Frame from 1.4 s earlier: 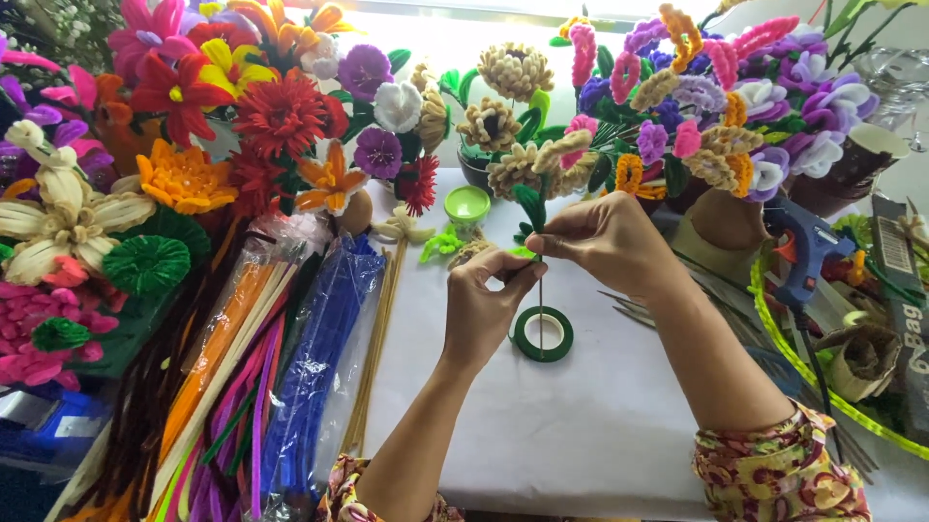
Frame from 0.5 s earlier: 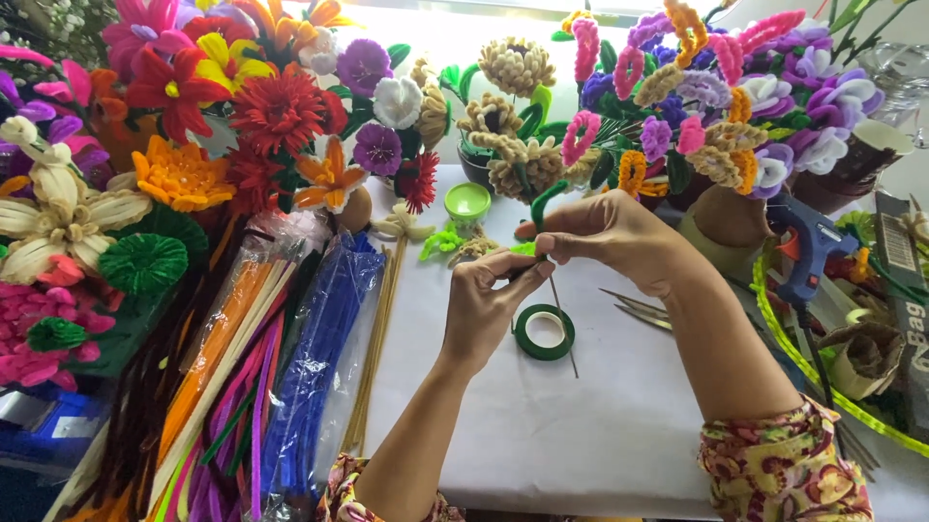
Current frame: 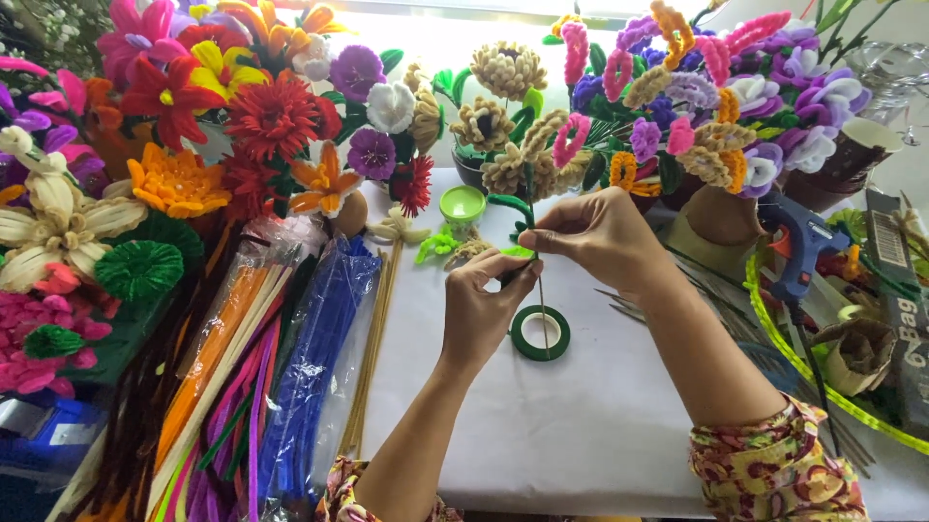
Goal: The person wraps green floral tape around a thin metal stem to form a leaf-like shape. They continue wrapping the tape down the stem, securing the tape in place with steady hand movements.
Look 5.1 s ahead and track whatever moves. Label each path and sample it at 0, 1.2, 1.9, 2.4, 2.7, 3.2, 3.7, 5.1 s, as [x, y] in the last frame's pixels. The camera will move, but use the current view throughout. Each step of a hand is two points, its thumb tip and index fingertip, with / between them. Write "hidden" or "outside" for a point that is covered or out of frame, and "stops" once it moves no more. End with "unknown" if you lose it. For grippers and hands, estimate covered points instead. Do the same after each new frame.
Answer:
wire flower stem with tan pipe-cleaner head and green leaf: [534, 242] [533, 239] [534, 243] [567, 230] [707, 149] [730, 169] [726, 154] [671, 161]
roll of green floral tape: [540, 332] [540, 332] [540, 332] [546, 335] [593, 334] [610, 361] [590, 351] [590, 351]
left hand: [540, 268]/[538, 266] [545, 266]/[542, 264] [547, 262]/[548, 257] [556, 271]/[558, 272] [621, 241]/[629, 235] [670, 222]/[661, 233] [663, 219]/[648, 230] [650, 205]/[637, 220]
right hand: [513, 244]/[525, 245] [519, 237]/[520, 239] [516, 241]/[520, 241] [553, 222]/[552, 230] [691, 170]/[687, 170] [736, 157]/[726, 170] [713, 147]/[710, 156] [640, 152]/[659, 167]

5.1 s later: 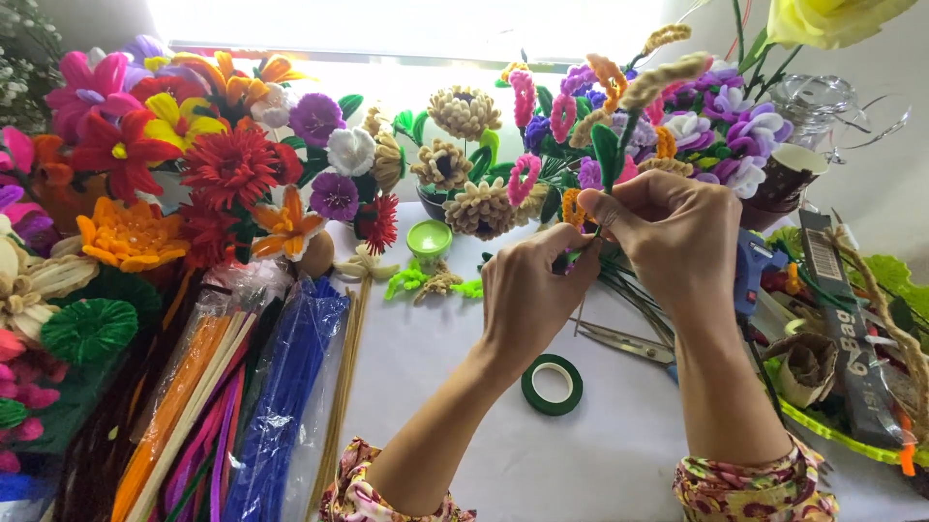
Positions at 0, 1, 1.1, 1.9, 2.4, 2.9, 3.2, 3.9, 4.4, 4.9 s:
left hand: [594, 244]/[584, 258] [601, 244]/[599, 237] [601, 244]/[599, 239] [600, 245]/[598, 242] [600, 244]/[593, 251] [598, 244]/[592, 253] [597, 243]/[591, 252] [597, 244]/[589, 257] [596, 243]/[589, 254] [590, 246]/[584, 237]
right hand: [579, 197]/[597, 209] [600, 209]/[595, 212] [596, 212]/[595, 211] [591, 216]/[588, 208] [587, 215]/[584, 213] [588, 215]/[581, 209] [585, 217]/[584, 211] [582, 220]/[580, 214] [583, 209]/[587, 211] [573, 196]/[593, 203]

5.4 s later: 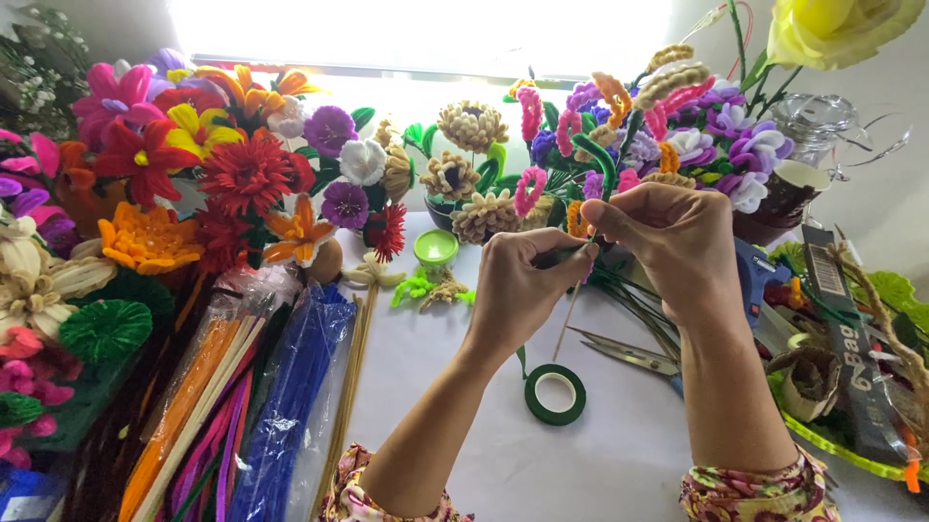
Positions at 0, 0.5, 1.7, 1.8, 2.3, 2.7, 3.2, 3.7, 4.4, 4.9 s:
right hand: [574, 204]/[598, 211] [602, 219]/[591, 225] [577, 208]/[584, 218] [586, 207]/[589, 218] [596, 221]/[589, 210] [598, 223]/[591, 210] [593, 219]/[590, 210] [591, 222]/[588, 210] [590, 202]/[598, 200] [588, 204]/[589, 221]

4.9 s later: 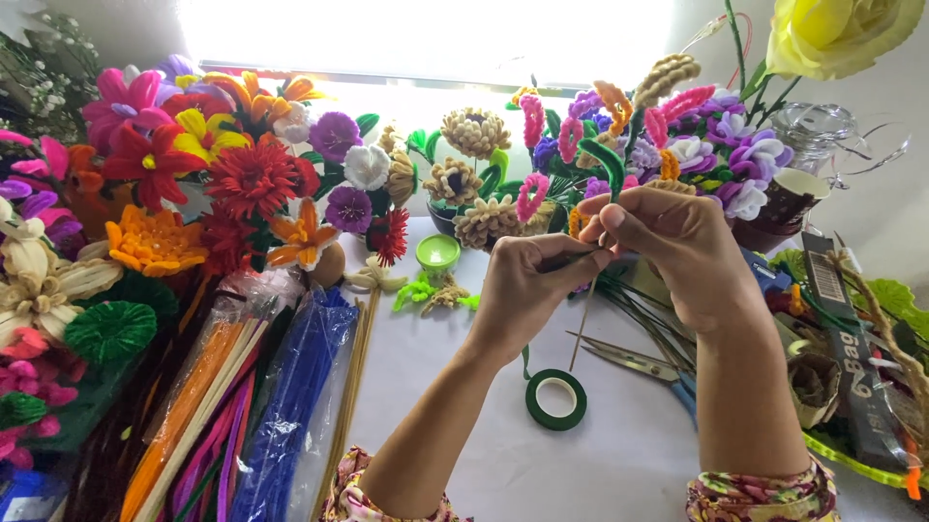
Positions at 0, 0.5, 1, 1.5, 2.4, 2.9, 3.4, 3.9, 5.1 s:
right hand: [590, 210]/[590, 227] [607, 208]/[603, 213] [599, 204]/[608, 206] [597, 205]/[613, 204] [600, 215]/[593, 212] [594, 211]/[610, 199] [587, 210]/[609, 201] [607, 228]/[598, 217] [620, 212]/[616, 201]

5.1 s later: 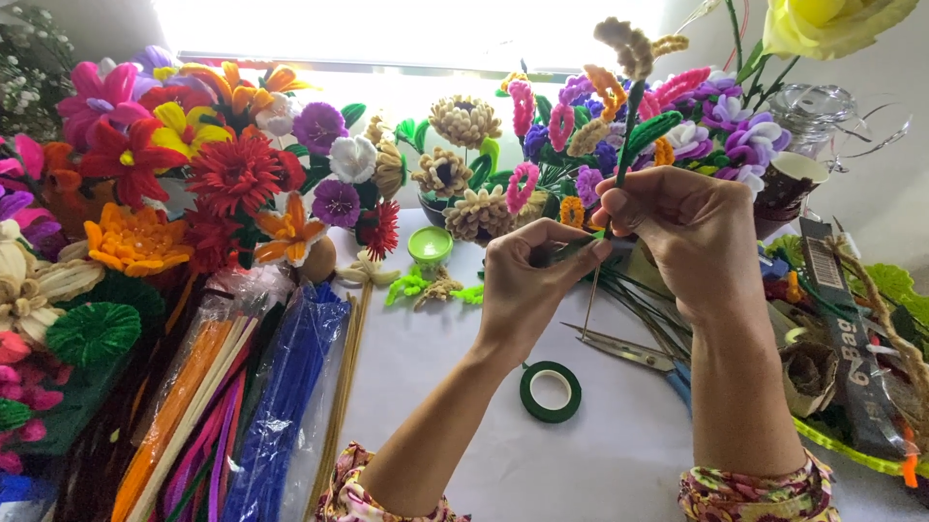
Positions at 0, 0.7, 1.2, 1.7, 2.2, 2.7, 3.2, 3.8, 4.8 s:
wire flower stem with tan pipe-cleaner head and green leaf: [617, 188] [612, 190] [610, 191] [613, 192] [610, 193] [614, 187] [621, 178] [561, 185] [480, 289]
left hand: [609, 246]/[594, 244] [603, 250]/[594, 250] [605, 242]/[597, 243] [605, 249]/[596, 237] [596, 250]/[591, 227] [591, 243]/[585, 228] [592, 244]/[583, 231] [572, 240]/[564, 230] [495, 333]/[492, 333]
right hand: [611, 201]/[607, 190] [600, 206]/[605, 192] [597, 205]/[602, 192] [595, 196]/[607, 190] [604, 216]/[596, 197] [592, 202]/[602, 194] [593, 196]/[616, 188] [561, 214]/[563, 204] [499, 345]/[479, 357]

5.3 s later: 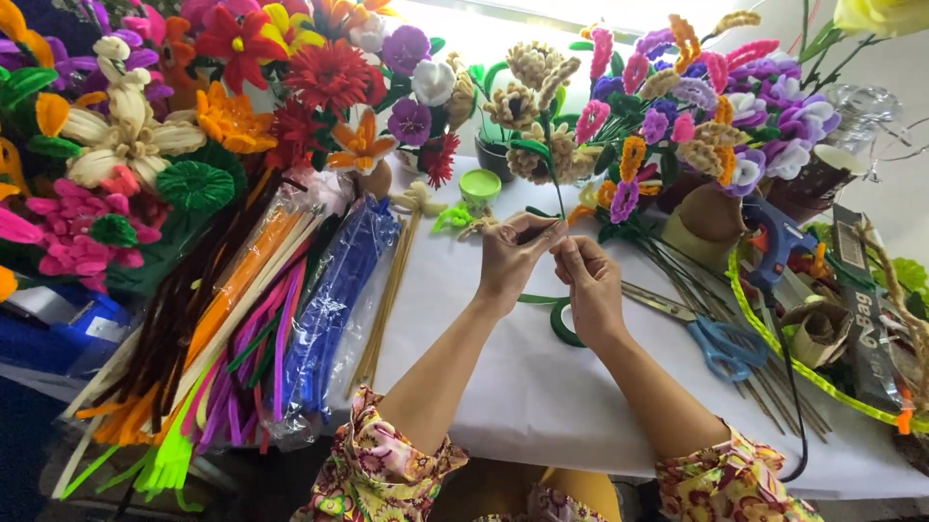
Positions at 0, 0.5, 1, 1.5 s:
right hand: [566, 240]/[551, 252] [563, 241]/[548, 251] [554, 265]/[543, 271] [561, 257]/[554, 260]

